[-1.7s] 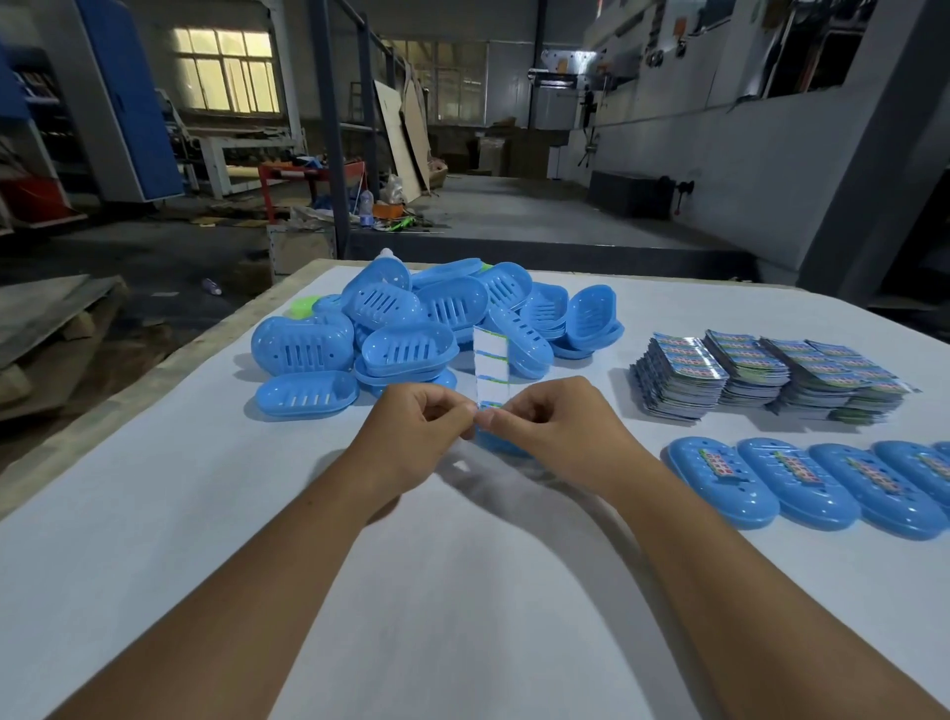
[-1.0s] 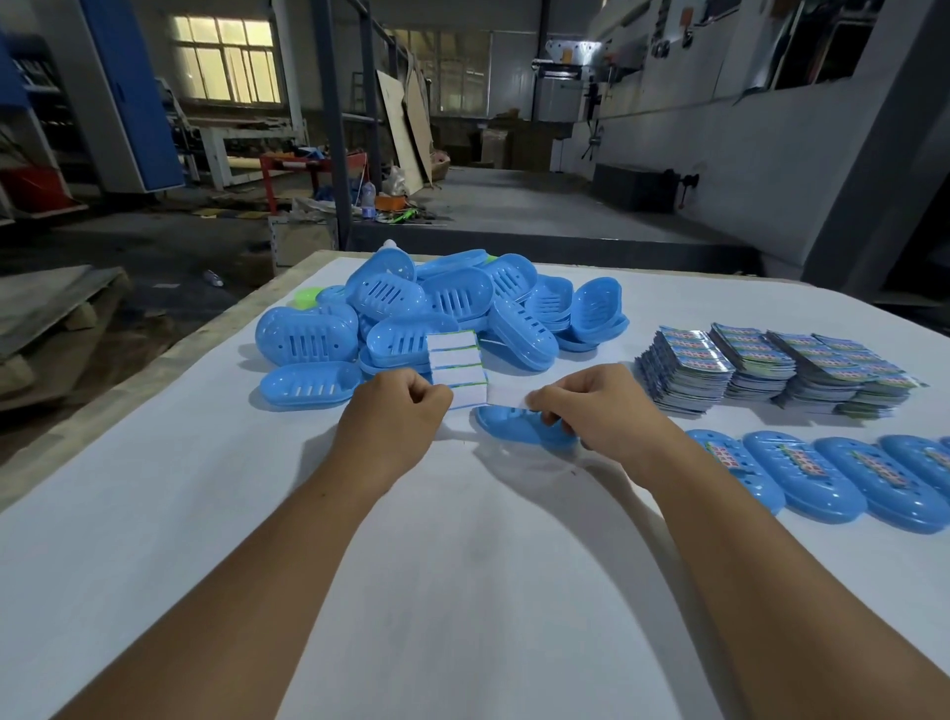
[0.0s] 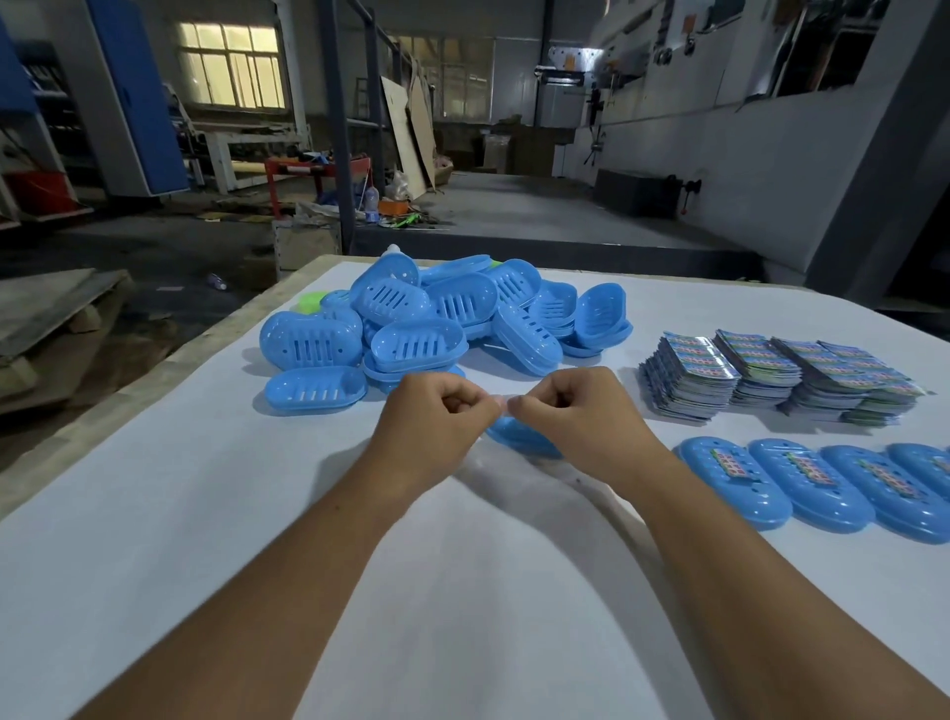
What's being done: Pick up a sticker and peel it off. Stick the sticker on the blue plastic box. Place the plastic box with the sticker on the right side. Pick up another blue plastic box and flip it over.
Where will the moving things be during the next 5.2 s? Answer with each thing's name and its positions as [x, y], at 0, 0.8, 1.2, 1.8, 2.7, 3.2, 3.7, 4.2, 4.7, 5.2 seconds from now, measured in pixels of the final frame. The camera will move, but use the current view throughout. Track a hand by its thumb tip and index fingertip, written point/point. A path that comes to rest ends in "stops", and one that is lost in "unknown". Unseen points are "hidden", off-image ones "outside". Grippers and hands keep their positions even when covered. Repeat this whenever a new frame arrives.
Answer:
small colourful sticker: [503, 402] [509, 388] [516, 392] [534, 409] hidden hidden hidden hidden [731, 457] [731, 457]
blue plastic soap box: [522, 434] [522, 434] [522, 434] [522, 434] [624, 455] [727, 485] [722, 476] [714, 465] [702, 447] [702, 447]
blue plastic soap box: [417, 343] [417, 343] [417, 343] [417, 343] [417, 343] [417, 343] [422, 335] [387, 287] [527, 343] [530, 416]
left hand: [502, 398]/[493, 415] [494, 381]/[503, 399] [495, 385]/[495, 404] [516, 399]/[496, 419] [485, 375]/[479, 390] [490, 375]/[480, 385] [409, 354]/[426, 342] [408, 311]/[402, 308] [525, 363]/[527, 360] [529, 410]/[515, 370]
right hand: [509, 401]/[536, 423] [493, 398]/[497, 407] [533, 384]/[547, 411] [547, 404]/[570, 428] [577, 440]/[607, 434] [672, 441]/[649, 413] [600, 421]/[594, 399] [594, 407]/[590, 384] [549, 369]/[556, 352] [543, 438]/[548, 404]

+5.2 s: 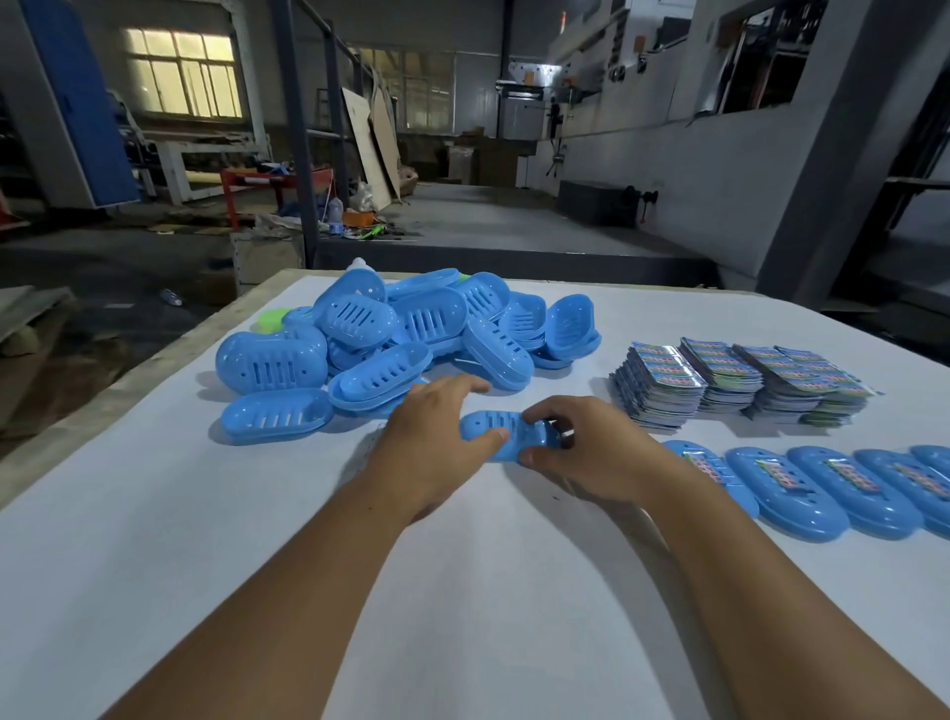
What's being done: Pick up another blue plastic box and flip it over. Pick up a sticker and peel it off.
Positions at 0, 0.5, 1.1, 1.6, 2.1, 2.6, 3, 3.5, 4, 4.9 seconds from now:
blue plastic soap box: [505, 435] [508, 438] [511, 437] [475, 437] stops
sheet of colourful stickers: [663, 364] [663, 364] [658, 358] [626, 383] [481, 383] [518, 425] [519, 431] [522, 432] [515, 434] [420, 453]
small colourful sticker: hidden hidden hidden hidden hidden [512, 386] [511, 390] [513, 389] [507, 393] [527, 406]
small colourful sticker: hidden hidden hidden hidden hidden [517, 411] [517, 416] [519, 415] [512, 419] [433, 435]
small colourful sticker: hidden hidden hidden hidden hidden [522, 437] [522, 442] [525, 442] [518, 446] [423, 456]
left hand: [503, 428]/[487, 386] [501, 442]/[495, 412] [504, 442]/[493, 409] [503, 400]/[503, 404] [466, 390]/[471, 402] [478, 383]/[478, 407] [481, 389]/[486, 413] [484, 383]/[488, 406] [485, 383]/[490, 406] [393, 385]/[380, 402]
right hand: [518, 456]/[522, 420] [660, 389]/[657, 406] [690, 369]/[690, 341] [626, 361]/[628, 340] [457, 457]/[467, 428] [536, 380]/[560, 376] [528, 383]/[548, 382] [529, 380]/[548, 381] [526, 385]/[525, 389] [543, 399]/[562, 420]

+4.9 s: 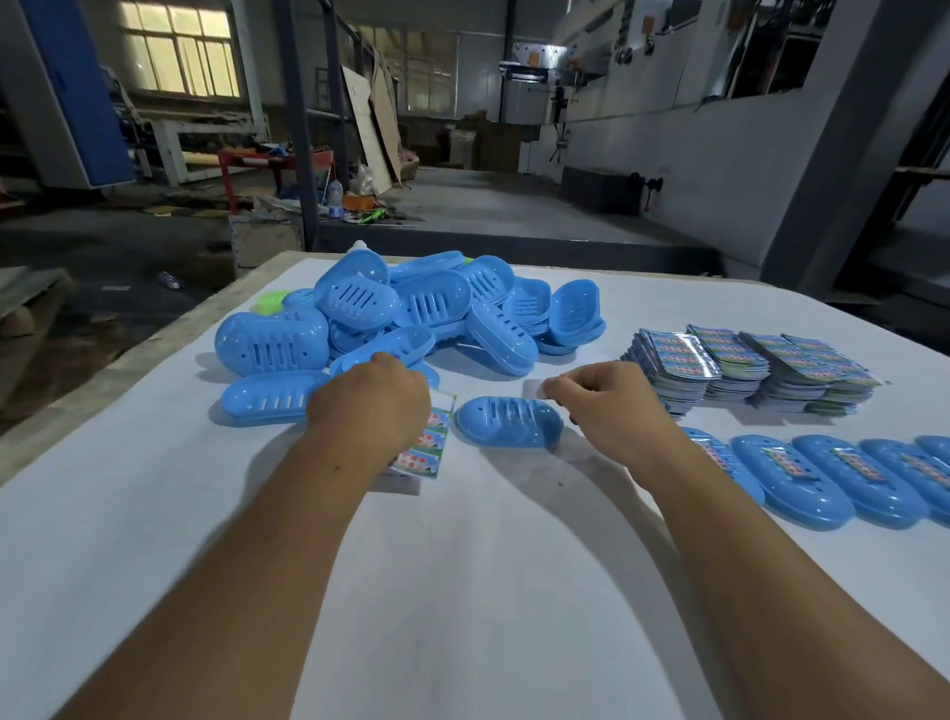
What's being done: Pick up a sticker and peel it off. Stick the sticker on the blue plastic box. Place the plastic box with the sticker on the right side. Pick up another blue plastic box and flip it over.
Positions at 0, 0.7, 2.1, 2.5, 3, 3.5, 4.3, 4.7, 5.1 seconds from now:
blue plastic soap box: [508, 422] [508, 422] [508, 422] [508, 422] [500, 421] [642, 487] [699, 484] [730, 483] [730, 483]
sheet of colourful stickers: [423, 436] hidden [363, 443] [363, 443] [363, 443] [363, 443] [363, 443] [363, 443] [377, 446]
small colourful sticker: [531, 390] [512, 385] [507, 407] [508, 409] [509, 413] hidden hidden [720, 468] [720, 468]
blue plastic soap box: [382, 349] [382, 349] [382, 349] [382, 349] [382, 349] [382, 349] [400, 346] [425, 293] [509, 339]
left hand: [395, 368]/[382, 385] [516, 381]/[507, 398] [493, 394]/[477, 422] [505, 397]/[477, 416] [461, 353]/[452, 377] [471, 365]/[457, 387] [415, 355]/[393, 345] [420, 304]/[420, 315] [495, 351]/[492, 349]
right hand: [549, 384]/[567, 405] [528, 382]/[537, 401] [524, 393]/[539, 423] [517, 399]/[548, 421] [489, 425]/[479, 387] [591, 451]/[643, 440] [557, 428]/[544, 418] [523, 397]/[523, 376] [516, 371]/[533, 337]

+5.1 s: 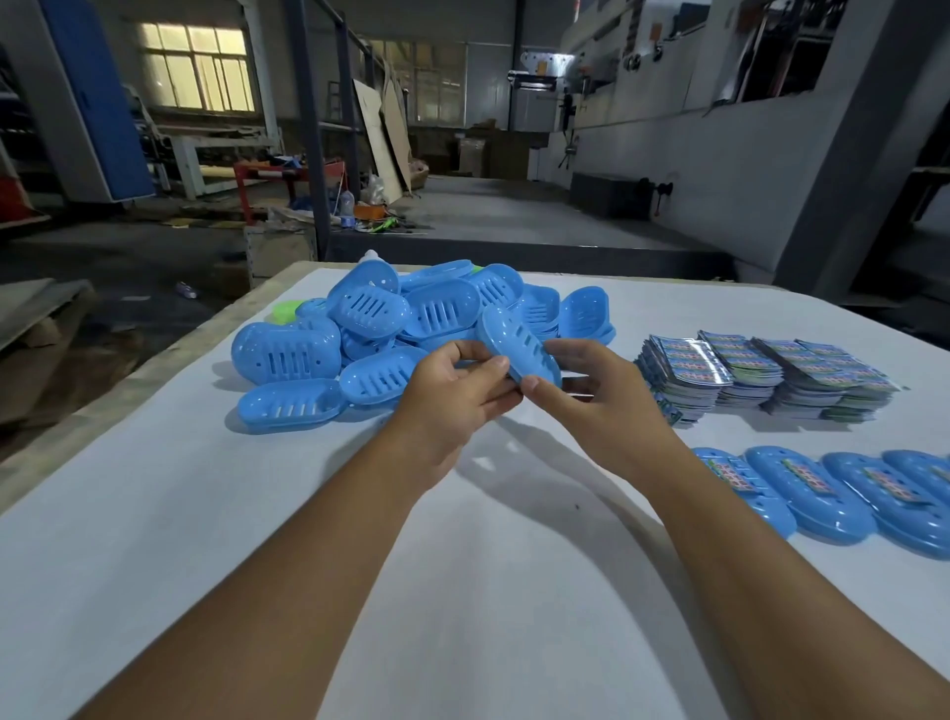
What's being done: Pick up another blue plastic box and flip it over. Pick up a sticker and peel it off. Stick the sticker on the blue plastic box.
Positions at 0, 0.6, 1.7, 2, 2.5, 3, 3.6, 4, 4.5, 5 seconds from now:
sheet of colourful stickers: [389, 453] [408, 458] [517, 407] [516, 412] [518, 421] [468, 424] [419, 473] [391, 431] stops
blue plastic soap box: [518, 347] [527, 420] [530, 426] stops
small colourful sticker: hidden hidden [514, 419] [515, 424] [491, 428] [470, 432] [424, 464] hidden hidden hidden
left hand: [504, 359]/[501, 357] [412, 428]/[394, 408] [483, 387]/[465, 378] [488, 395]/[465, 382] [503, 412]/[480, 397] [446, 395]/[442, 399] [444, 401]/[430, 409] [524, 386]/[530, 398] [516, 366]/[514, 385] [517, 369]/[515, 387]
right hand: [525, 378]/[542, 344] [540, 434]/[543, 395] [519, 400]/[522, 379] [519, 404]/[542, 373] [520, 399]/[536, 437] [545, 394]/[564, 425] [541, 392]/[551, 414] [533, 391]/[548, 413] [535, 378]/[532, 399] [541, 373]/[551, 406]

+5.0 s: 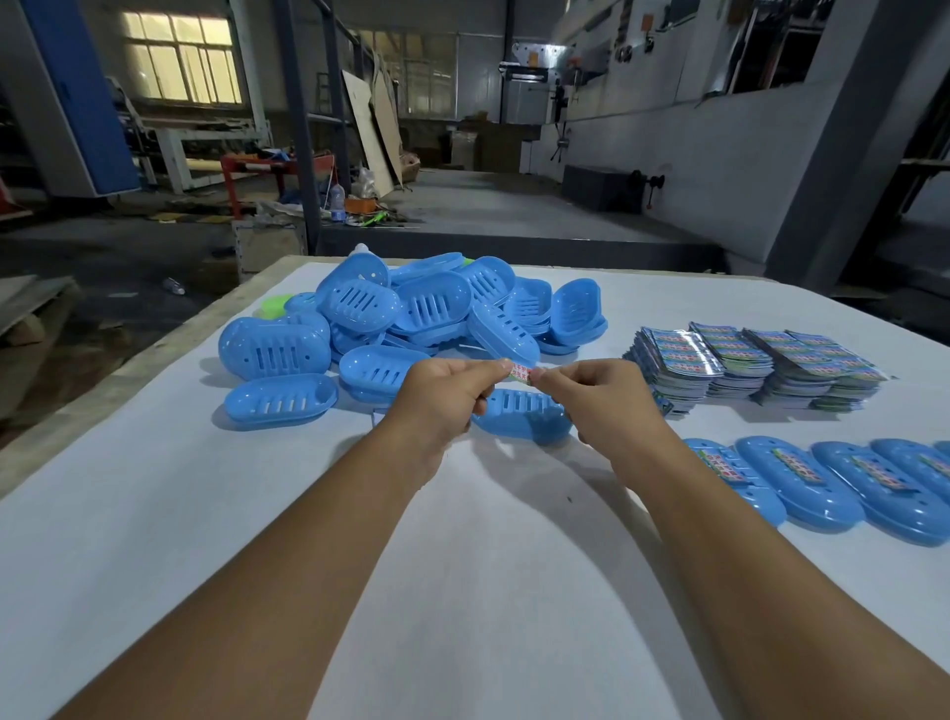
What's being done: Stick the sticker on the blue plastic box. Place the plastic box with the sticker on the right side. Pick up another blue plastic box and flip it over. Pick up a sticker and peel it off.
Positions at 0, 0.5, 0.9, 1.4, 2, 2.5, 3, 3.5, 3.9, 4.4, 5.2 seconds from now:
sheet of colourful stickers: [382, 426] [382, 426] [382, 426] [382, 426] [382, 426] [382, 426] [396, 442] [410, 458] [405, 452] [479, 403] [504, 392]
blue plastic soap box: [521, 414] [521, 414] [521, 414] [555, 459] [716, 505] [738, 485] stops
small colourful sticker: [520, 371] [517, 397] hidden hidden hidden hidden [725, 467] stops
blue plastic soap box: [382, 371] [382, 371] [382, 371] [382, 371] [366, 366] [429, 332] [508, 352] [520, 416] [520, 416] [521, 429] [521, 429]
small colourful sticker: hidden hidden hidden hidden hidden [417, 455] [417, 456] [416, 457] [407, 455] [476, 416] [501, 404]
left hand: [508, 362]/[506, 380] [504, 389]/[481, 411] [512, 391]/[490, 406] [475, 372]/[470, 380] [449, 362]/[441, 367] [428, 323]/[426, 339] [474, 335]/[487, 333] [432, 424]/[388, 412] [387, 422]/[380, 387] [468, 370]/[465, 370] [476, 401]/[478, 375]
right hand: [532, 366]/[543, 398] [530, 387]/[557, 418] [522, 390]/[559, 386] [514, 435]/[535, 418] [659, 440]/[624, 428] [556, 401]/[546, 384] [514, 376]/[522, 337] [531, 420]/[531, 383] [528, 420]/[528, 384] [494, 398]/[500, 377] [516, 393]/[533, 391]

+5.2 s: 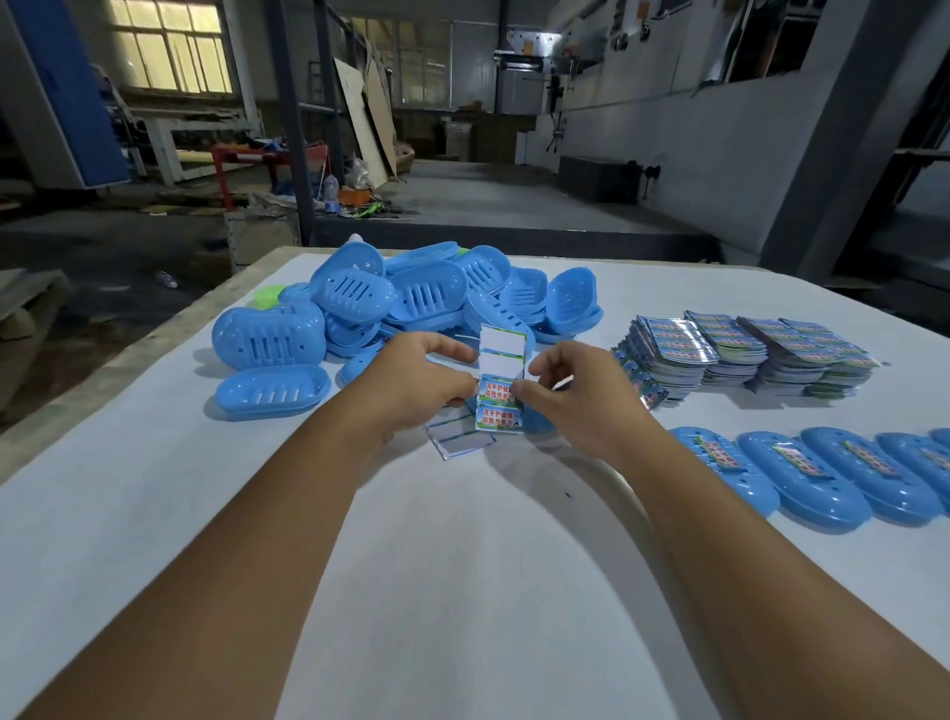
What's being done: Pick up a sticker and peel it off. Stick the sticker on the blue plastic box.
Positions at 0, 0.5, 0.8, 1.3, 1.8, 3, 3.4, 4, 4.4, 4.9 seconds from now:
sheet of colourful stickers: [500, 380] [485, 373] [450, 382] [431, 425] [425, 438] [437, 456] stops
blue plastic soap box: [536, 416] [536, 416] [536, 416] [536, 416] [536, 416] [536, 416] [536, 416] [536, 416] [536, 416] [516, 401]
small colourful sticker: [497, 392] [501, 388] [502, 392] [514, 396] [506, 392] [512, 369] [527, 369] [519, 386] stops
left hand: [472, 390]/[474, 363] [457, 376]/[461, 361] [416, 378]/[416, 359] [410, 388]/[383, 352] [415, 405]/[405, 401] [507, 347]/[493, 384] [513, 355]/[500, 379] [496, 377]/[481, 399] [512, 381]/[490, 388] [465, 360]/[467, 371]
right hand: [512, 381]/[529, 379] [509, 384]/[517, 412] [522, 394]/[534, 419] [540, 388]/[546, 409] [523, 389]/[534, 411] [515, 358]/[515, 376] [544, 358]/[549, 378] [531, 375]/[547, 398] [529, 386]/[545, 402] [505, 405]/[494, 370]

